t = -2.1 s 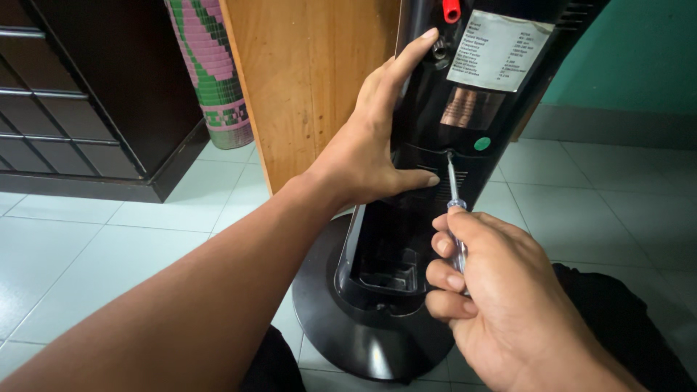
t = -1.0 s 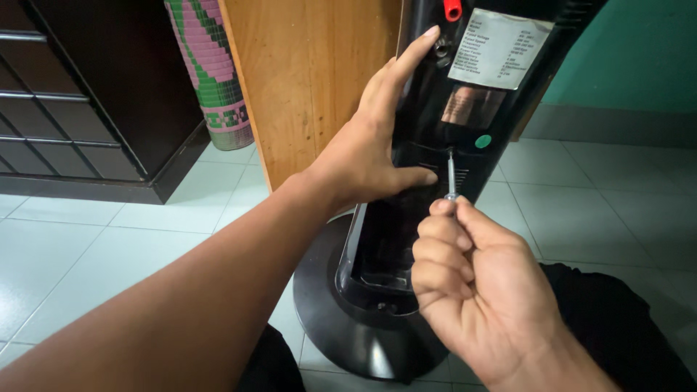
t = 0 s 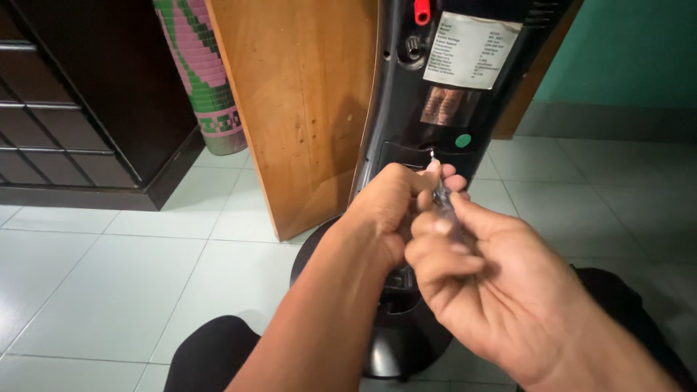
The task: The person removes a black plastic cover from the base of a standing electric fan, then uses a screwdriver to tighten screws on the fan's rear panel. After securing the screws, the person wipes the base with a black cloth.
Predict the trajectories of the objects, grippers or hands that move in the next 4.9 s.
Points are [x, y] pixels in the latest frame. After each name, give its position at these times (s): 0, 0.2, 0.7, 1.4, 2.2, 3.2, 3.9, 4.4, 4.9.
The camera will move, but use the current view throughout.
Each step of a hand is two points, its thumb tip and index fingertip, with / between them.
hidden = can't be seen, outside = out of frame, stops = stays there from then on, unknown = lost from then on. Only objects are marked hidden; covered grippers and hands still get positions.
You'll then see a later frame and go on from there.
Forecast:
clear-handled screwdriver: [442, 199] [448, 212] [446, 216] [445, 212] [455, 202] [458, 200] [450, 210] stops
left hand: [440, 172]/[446, 172] [444, 167]/[454, 175] [445, 166]/[451, 177] [441, 173]/[449, 174] [437, 170]/[460, 169] [444, 162]/[457, 172] [447, 169]/[453, 175] stops
right hand: [455, 188]/[436, 195] [447, 224]/[416, 242] [459, 237]/[431, 243] [464, 244]/[431, 236] [478, 223]/[468, 235] [482, 230]/[472, 241] [456, 225]/[427, 257] [467, 222]/[434, 242] [451, 231]/[427, 252]

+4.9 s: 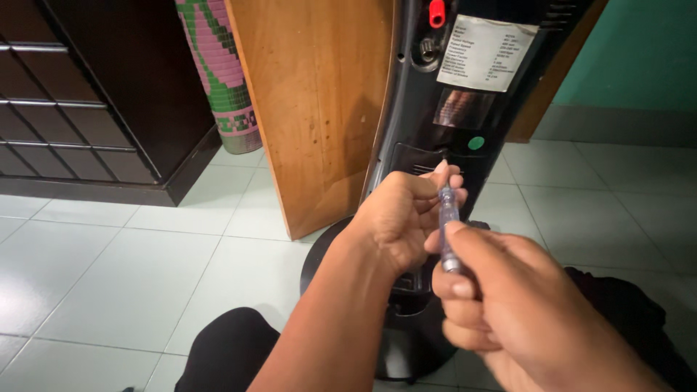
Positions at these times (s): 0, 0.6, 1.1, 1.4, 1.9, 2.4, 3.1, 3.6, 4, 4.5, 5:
clear-handled screwdriver: [449, 209] [466, 193] [452, 209] [451, 210] [452, 203] [453, 204] [447, 212] [440, 208] [453, 182] [454, 196] [452, 186]
left hand: [448, 168]/[456, 173] [446, 166]/[460, 158] [441, 170]/[448, 166] [443, 162]/[446, 168] [445, 177]/[458, 164] [446, 169]/[456, 170] [444, 165]/[455, 171] [443, 164]/[449, 171] [444, 165]/[456, 157] [439, 170]/[451, 166] [443, 161]/[465, 161]
right hand: [454, 230]/[430, 251] [488, 218]/[486, 215] [460, 239]/[456, 266] [467, 222]/[438, 246] [467, 216]/[458, 215] [460, 217]/[447, 242] [456, 217]/[421, 229] [440, 213]/[420, 243] [465, 198]/[469, 198] [464, 222]/[457, 263] [464, 199]/[474, 202]

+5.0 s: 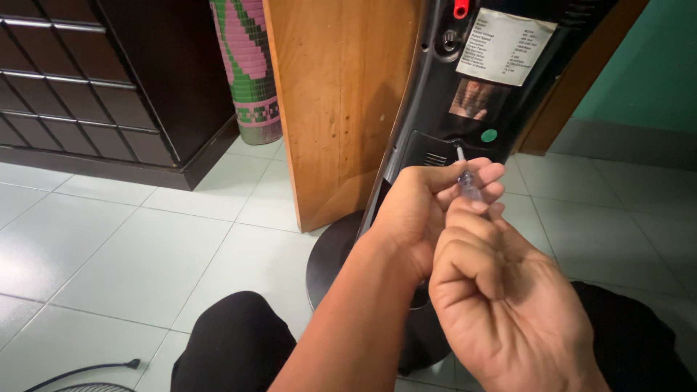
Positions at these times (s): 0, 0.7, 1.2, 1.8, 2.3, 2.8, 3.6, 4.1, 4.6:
clear-handled screwdriver: [470, 188] [445, 206] [454, 192] [454, 201] [461, 198] [457, 202] [456, 202] [454, 187] [440, 210]
left hand: [462, 164]/[484, 165] [456, 175]/[457, 189] [449, 173]/[464, 169] [456, 173]/[454, 185] [456, 175]/[469, 168] [452, 173]/[455, 179] [453, 177]/[460, 180] [455, 159]/[439, 175] [443, 153]/[430, 172]
right hand: [482, 201]/[493, 204] [448, 216]/[427, 242] [465, 206]/[451, 216] [458, 207]/[444, 238] [476, 199]/[449, 209] [454, 212]/[448, 249] [462, 210]/[433, 241] [468, 188]/[458, 215] [456, 217]/[439, 251]

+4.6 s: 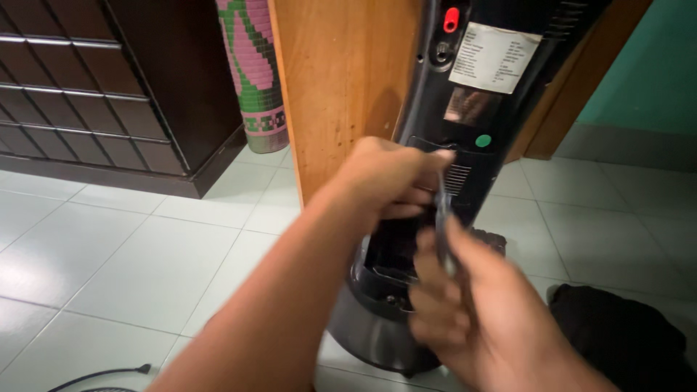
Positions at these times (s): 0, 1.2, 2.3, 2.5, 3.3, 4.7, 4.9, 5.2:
clear-handled screwdriver: [442, 209] [624, 3] [483, 235] [492, 229] [483, 215] hidden hidden hidden
left hand: [445, 154]/[434, 173] [489, 43]/[436, 38] [458, 193]/[473, 209] [474, 198]/[486, 205] [467, 192]/[482, 209] unknown
right hand: [458, 216]/[440, 248] [613, 13]/[500, 49] [499, 254]/[480, 278] [507, 238]/[492, 266] [480, 234]/[461, 246] [505, 246]/[496, 245] unknown

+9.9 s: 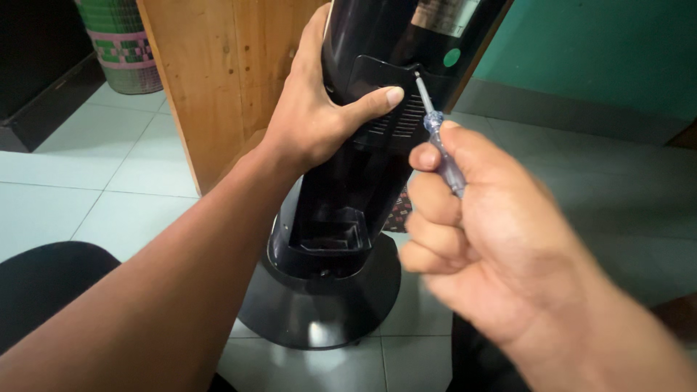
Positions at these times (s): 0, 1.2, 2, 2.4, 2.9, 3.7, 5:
clear-handled screwdriver: [437, 131] [471, 124] [438, 112] [447, 118] [457, 114] [449, 112] [451, 124]
left hand: [398, 99]/outside [397, 96]/outside [398, 95]/[355, 12] [400, 92]/outside [396, 91]/outside [400, 91]/outside [400, 99]/outside
right hand: [448, 125]/[430, 162] [460, 128]/[465, 165] [456, 110]/[473, 137] [469, 101]/[469, 145] [455, 122]/[455, 170] [473, 102]/[467, 128] [450, 131]/[449, 174]

